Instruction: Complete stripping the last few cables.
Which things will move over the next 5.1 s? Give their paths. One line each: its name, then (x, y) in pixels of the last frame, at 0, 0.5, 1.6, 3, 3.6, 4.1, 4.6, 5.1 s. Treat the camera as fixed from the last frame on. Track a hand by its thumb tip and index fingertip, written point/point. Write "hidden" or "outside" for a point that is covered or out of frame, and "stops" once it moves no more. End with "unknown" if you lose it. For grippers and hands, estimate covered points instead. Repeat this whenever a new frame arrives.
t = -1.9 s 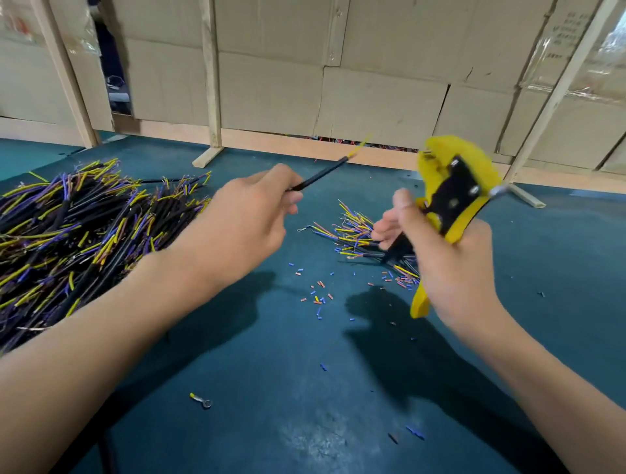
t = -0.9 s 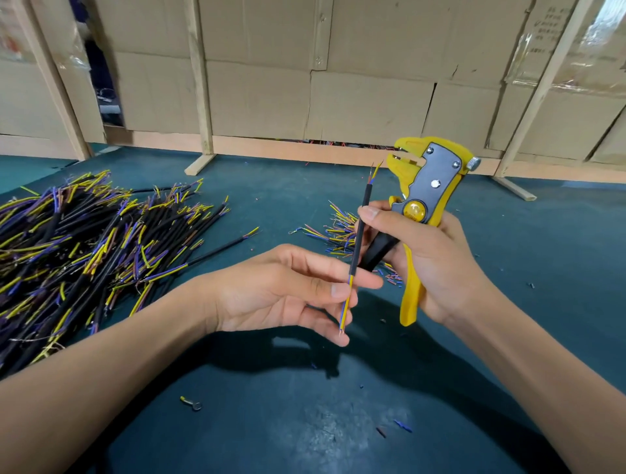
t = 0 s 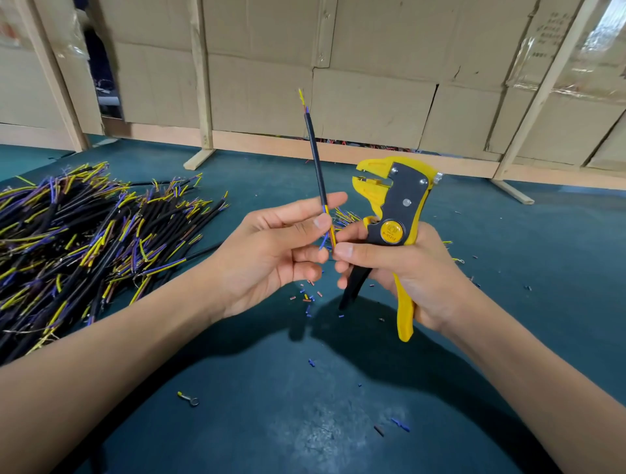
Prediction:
yellow and black wire stripper: (393, 229) (414, 215) (423, 209) (353, 227) (354, 235) (360, 238) (362, 239) (369, 226)
short black cable with coloured cores: (319, 176) (316, 190) (316, 230) (231, 175) (239, 163) (233, 157) (234, 163) (229, 164)
left hand: (327, 225)/(347, 201) (326, 230)/(348, 214) (328, 266)/(346, 274) (275, 184)/(284, 187) (285, 179)/(295, 180) (291, 179)/(302, 178) (297, 178)/(310, 182) (283, 171)/(294, 176)
right hand: (339, 254)/(336, 244) (360, 231)/(357, 224) (363, 223)/(370, 215) (322, 246)/(297, 240) (318, 262)/(297, 261) (316, 272)/(311, 276) (319, 274)/(315, 280) (336, 268)/(335, 272)

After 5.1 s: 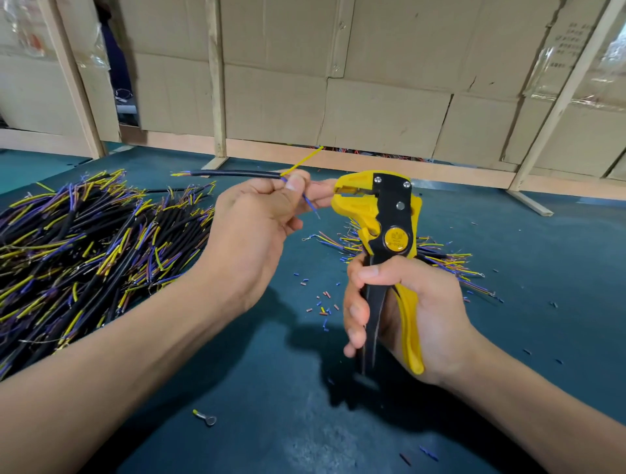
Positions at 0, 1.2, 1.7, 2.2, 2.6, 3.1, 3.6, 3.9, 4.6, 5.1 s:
yellow and black wire stripper: (395, 239) (387, 249) (383, 250) (386, 250) (395, 243) (446, 221) (464, 210) (416, 225) (420, 228) (428, 221)
short black cable with coloured cores: (249, 174) (269, 203) (268, 204) (267, 206) (266, 209) (287, 178) hidden hidden hidden hidden
left hand: (304, 182)/(315, 187) (321, 188)/(333, 176) (320, 188)/(330, 176) (318, 189)/(327, 179) (319, 190)/(327, 181) (311, 191)/(327, 207) (308, 226)/(284, 197) (193, 238)/(190, 225) (247, 235)/(239, 229) (304, 183)/(312, 178)
right hand: (360, 283)/(358, 287) (340, 280)/(339, 287) (339, 282)/(330, 288) (345, 287)/(339, 291) (366, 287)/(364, 299) (392, 243)/(381, 242) (409, 233)/(416, 229) (379, 255)/(359, 249) (379, 256)/(367, 252) (372, 242)/(372, 244)

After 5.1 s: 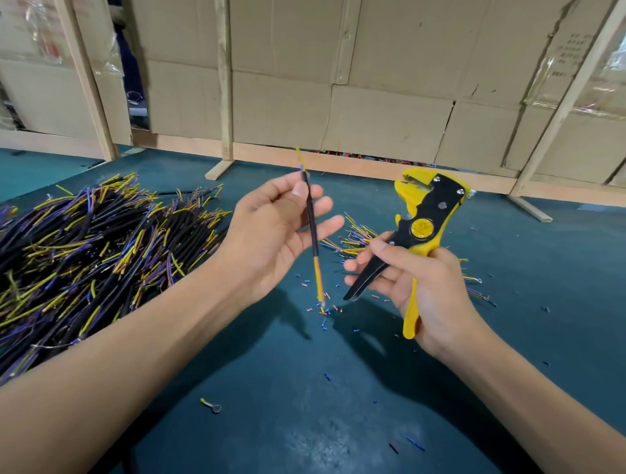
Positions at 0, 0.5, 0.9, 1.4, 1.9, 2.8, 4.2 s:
yellow and black wire stripper: (422, 228) (402, 232) (413, 230) (436, 221) (409, 230) (421, 226) (420, 224)
short black cable with coloured cores: (312, 225) (324, 210) (322, 211) (335, 228) (313, 202) (311, 207) (313, 246)
left hand: (306, 190)/(313, 186) (336, 204)/(338, 206) (351, 230)/(350, 249) (360, 263)/(367, 259) (344, 227)/(354, 227) (347, 224)/(350, 227) (346, 256)/(339, 257)
right hand: (369, 247)/(369, 249) (348, 270)/(349, 260) (356, 262)/(364, 252) (376, 240)/(385, 236) (351, 264)/(358, 253) (359, 255)/(367, 246) (362, 258)/(366, 243)

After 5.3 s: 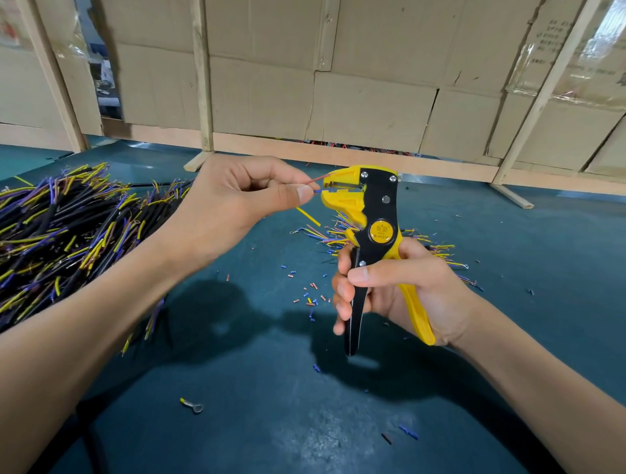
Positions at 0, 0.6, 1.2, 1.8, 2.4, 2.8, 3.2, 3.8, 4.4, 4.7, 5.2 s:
short black cable with coloured cores: (264, 186) (267, 185) (264, 188) (261, 189) (259, 189) (255, 188) (255, 192) (261, 191) (265, 195) (270, 198) (271, 202)
left hand: (311, 187)/(319, 184) (316, 188)/(316, 190) (316, 189)/(316, 189) (309, 196)/(306, 200) (312, 198)/(307, 204) (303, 190)/(313, 190) (303, 192)/(310, 194) (290, 188)/(298, 187) (294, 190)/(304, 195) (297, 194)/(306, 201) (295, 198)/(306, 203)
right hand: (346, 281)/(338, 276) (346, 285)/(341, 279) (346, 289)/(345, 281) (352, 293)/(347, 287) (338, 268)/(373, 281) (346, 266)/(346, 273) (346, 267)/(344, 272) (347, 268)/(343, 271) (344, 277)/(347, 285) (343, 281)/(343, 288) (339, 284)/(343, 290)

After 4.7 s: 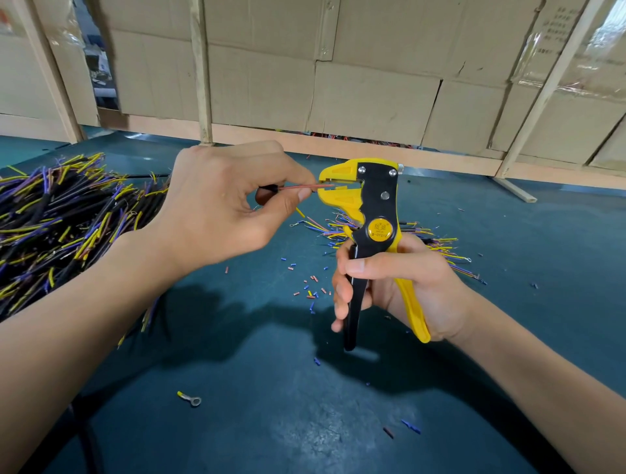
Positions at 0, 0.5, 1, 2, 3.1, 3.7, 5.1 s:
yellow and black wire stripper: (379, 230) (378, 231) (389, 221) (451, 194) (414, 210) (460, 194) (397, 215)
short black cable with coloured cores: (270, 188) (271, 191) (273, 192) (301, 209) (306, 240) hidden hidden
short black cable with coloured cores: hidden hidden hidden hidden (220, 226) (220, 226) (293, 171)
left hand: (298, 183)/(306, 190) (296, 187)/(307, 192) (299, 188)/(299, 195) (340, 219)/(357, 205) (337, 237)/(344, 237) (348, 209)/(349, 171) (292, 181)/(297, 178)
right hand: (344, 272)/(345, 280) (341, 276)/(345, 282) (340, 260)/(368, 281) (411, 205)/(406, 211) (368, 244)/(382, 235) (417, 214)/(427, 211) (339, 237)/(350, 233)

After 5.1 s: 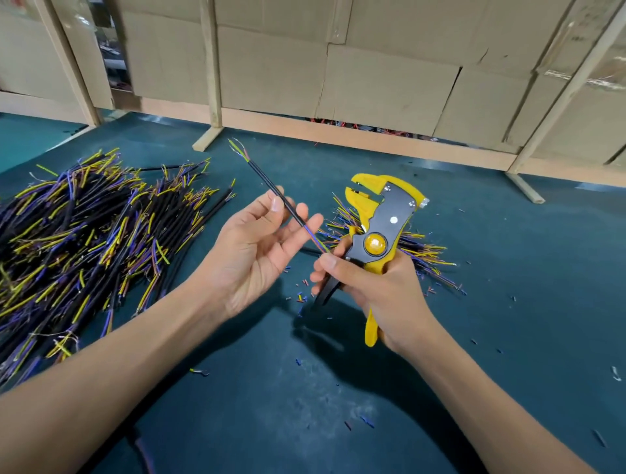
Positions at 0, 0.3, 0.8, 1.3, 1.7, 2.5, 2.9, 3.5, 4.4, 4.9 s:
yellow and black wire stripper: (376, 243) (382, 241) (393, 236) (384, 238) (363, 250) (355, 262) (347, 268) stops
short black cable with coloured cores: (284, 200) (290, 207) (294, 222) (291, 243) (263, 195) (243, 187) (247, 194) (247, 191) (242, 190) (244, 194)
left hand: (285, 203)/(290, 200) (288, 204)/(299, 200) (322, 248)/(329, 234) (314, 284)/(329, 270) (296, 224)/(313, 201) (286, 203)/(299, 178) (290, 205)/(302, 183) (288, 205)/(301, 184) (294, 208)/(309, 183) (296, 210)/(311, 187)
right hand: (322, 259)/(333, 256) (330, 258)/(339, 253) (345, 249)/(354, 249) (340, 254)/(343, 255) (320, 270)/(321, 275) (311, 280)/(309, 280) (303, 288)/(301, 293) (301, 286)/(304, 293) (304, 289)/(309, 297) (304, 286)/(310, 298)

